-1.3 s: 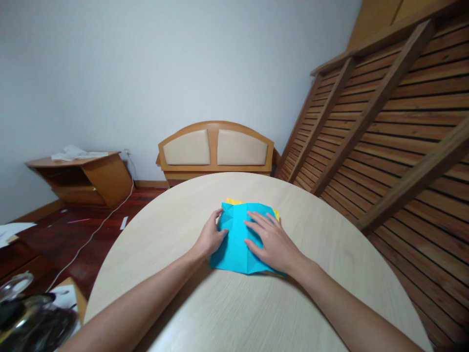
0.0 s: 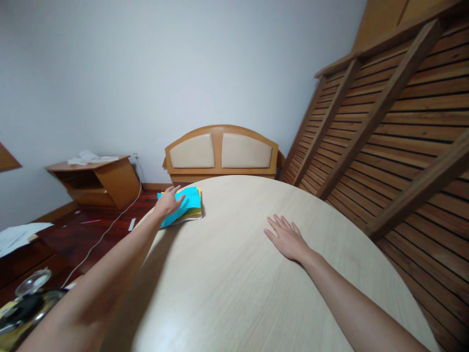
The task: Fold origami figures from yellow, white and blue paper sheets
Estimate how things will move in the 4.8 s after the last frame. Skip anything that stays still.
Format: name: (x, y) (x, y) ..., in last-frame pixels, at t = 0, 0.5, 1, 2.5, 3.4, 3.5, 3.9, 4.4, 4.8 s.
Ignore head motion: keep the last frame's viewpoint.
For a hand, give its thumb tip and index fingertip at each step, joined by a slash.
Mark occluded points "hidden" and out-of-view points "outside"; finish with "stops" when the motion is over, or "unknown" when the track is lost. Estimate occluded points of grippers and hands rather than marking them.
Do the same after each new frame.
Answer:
blue paper sheet: (183, 202) (178, 204) (170, 206) (170, 206) (190, 202) (203, 203) (241, 236) (246, 247) (250, 246)
stack of yellow and white paper sheets: (191, 211) (176, 197) (174, 207) stops
left hand: (184, 197)/(179, 188) (195, 207)/(193, 201) (238, 239)/(240, 225) (203, 212)/(206, 201) (198, 206)/(206, 198) (211, 213)/(220, 206) (258, 273)/(266, 260) (244, 253)/(242, 230) (253, 256)/(245, 233)
right hand: (266, 230)/(269, 218) (265, 230)/(267, 219) (250, 238)/(252, 222) unknown

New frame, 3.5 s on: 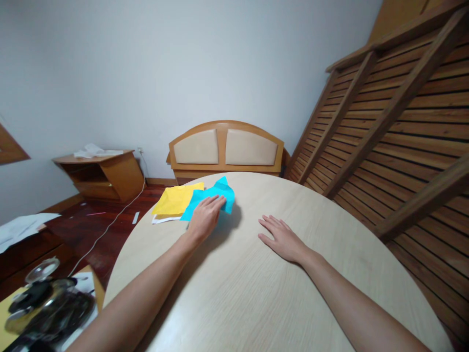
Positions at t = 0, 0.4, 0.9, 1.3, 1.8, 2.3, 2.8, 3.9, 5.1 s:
blue paper sheet: (211, 198) (251, 234) (255, 245) (259, 244) (255, 247) (258, 245) (256, 245) (253, 238) (254, 232)
left hand: (219, 209)/(228, 202) (269, 272)/(277, 259) (252, 251)/(250, 227) (262, 254)/(253, 231) (248, 239)/(248, 223) (251, 240)/(247, 221) (237, 229)/(232, 213) (239, 237)/(242, 224) (228, 256)/(239, 238)
right hand: (259, 233)/(259, 220) (269, 217)/(262, 213) (258, 241)/(253, 226) (255, 231)/(255, 218) (252, 242)/(249, 225) (262, 231)/(262, 212) (259, 245)/(261, 222) (267, 275)/(256, 237) (276, 241)/(269, 232)

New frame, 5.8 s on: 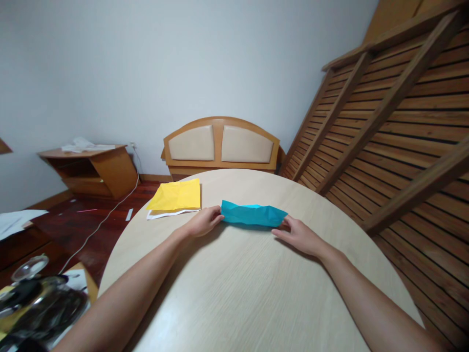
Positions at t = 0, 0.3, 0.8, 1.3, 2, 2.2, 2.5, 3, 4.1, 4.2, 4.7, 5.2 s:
blue paper sheet: (251, 215) (250, 207) (252, 206) (252, 215) (250, 220) (251, 219) (252, 220) (255, 232) (250, 228) (250, 228) (256, 229) (252, 224)
left hand: (226, 217)/(227, 219) (225, 211)/(223, 214) (227, 209)/(221, 190) (235, 222)/(240, 219) (248, 233)/(247, 234) (246, 230)/(244, 232) (245, 231)/(243, 235) (247, 238)/(250, 231) (233, 227)/(230, 212) (233, 225)/(232, 208) (249, 243)/(251, 223) (249, 243)/(247, 220)
right hand: (273, 229)/(269, 220) (276, 219)/(275, 205) (272, 221)/(274, 202) (273, 221)/(269, 218) (257, 230)/(254, 231) (268, 225)/(264, 225) (270, 229)/(264, 221) (253, 243)/(245, 226) (254, 239)/(249, 224) (254, 239)/(249, 224) (265, 226)/(267, 213) (246, 241)/(244, 221)

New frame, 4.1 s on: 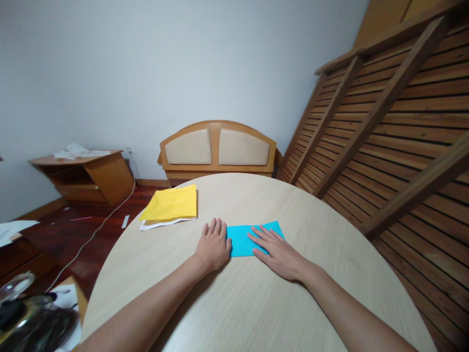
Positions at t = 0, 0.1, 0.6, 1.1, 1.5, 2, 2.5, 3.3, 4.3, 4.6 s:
blue paper sheet: (248, 240) (248, 239) (254, 239) (249, 235) (247, 232) (249, 237) (246, 243) (241, 242) (239, 237) (239, 233)
left hand: (230, 239)/(227, 223) (229, 238)/(228, 218) (246, 257)/(249, 234) (247, 257)/(245, 231) (240, 258)/(245, 239) (243, 255)/(244, 240) (247, 269)/(249, 237) (236, 258)/(239, 246) (233, 272)/(239, 245) (230, 260)/(233, 245)
right hand: (251, 253)/(247, 235) (252, 253)/(246, 236) (264, 237)/(265, 222) (243, 255)/(241, 232) (245, 243)/(241, 228) (246, 252)/(241, 231) (247, 254)/(239, 237) (249, 249)/(242, 243) (250, 263)/(243, 250) (251, 251)/(245, 249)

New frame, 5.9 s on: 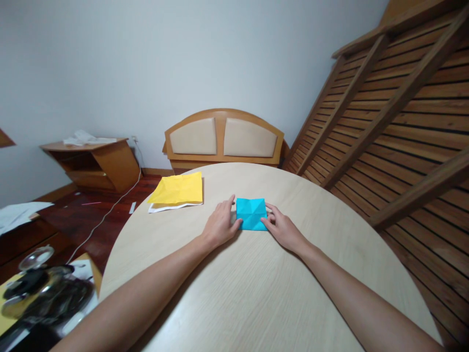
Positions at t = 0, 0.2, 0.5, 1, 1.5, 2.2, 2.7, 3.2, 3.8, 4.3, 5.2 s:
blue paper sheet: (251, 214) (253, 218) (253, 221) (253, 223) (252, 219) (254, 218) (255, 217) (256, 218) (255, 219) (255, 221) (261, 228)
left hand: (240, 220)/(237, 196) (243, 226)/(250, 205) (246, 232)/(255, 225) (251, 239)/(255, 223) (249, 234)/(248, 233) (247, 227)/(246, 230) (243, 222)/(246, 222) (248, 225)/(254, 223) (244, 217)/(249, 215) (245, 217)/(250, 216) (251, 214)/(253, 216)
right hand: (262, 217)/(261, 204) (262, 219)/(260, 208) (259, 223)/(255, 212) (254, 240)/(248, 220) (255, 233)/(250, 228) (263, 227)/(258, 227) (272, 224)/(264, 222) (267, 227)/(258, 224) (273, 218)/(268, 217) (269, 215)/(269, 216) (269, 210)/(267, 208)

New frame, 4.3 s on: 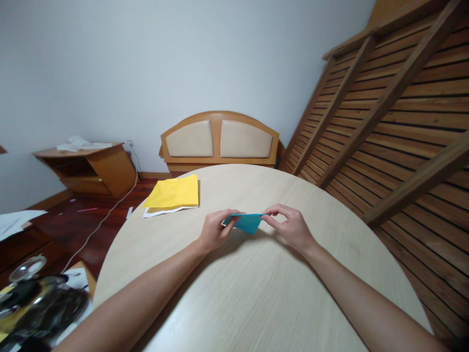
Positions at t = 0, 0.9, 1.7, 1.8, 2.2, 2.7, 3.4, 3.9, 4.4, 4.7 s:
blue paper sheet: (248, 222) (254, 228) (255, 236) (254, 241) (257, 238) (264, 228) (268, 217) (265, 216) (257, 219) (252, 208)
left hand: (238, 218)/(243, 217) (243, 215)/(246, 217) (247, 216)/(247, 220) (248, 218)/(247, 222) (249, 217)/(247, 224) (248, 214)/(241, 219) (259, 233)/(251, 231) (248, 221)/(245, 210) (242, 213)/(246, 215) (248, 222)/(250, 214)
right hand: (261, 215)/(262, 216) (261, 211)/(260, 208) (256, 215)/(255, 214) (256, 216)/(255, 217) (258, 212)/(258, 215) (268, 204)/(269, 207) (279, 197)/(278, 199) (275, 201)/(274, 201) (262, 216)/(261, 215) (259, 221)/(256, 221)

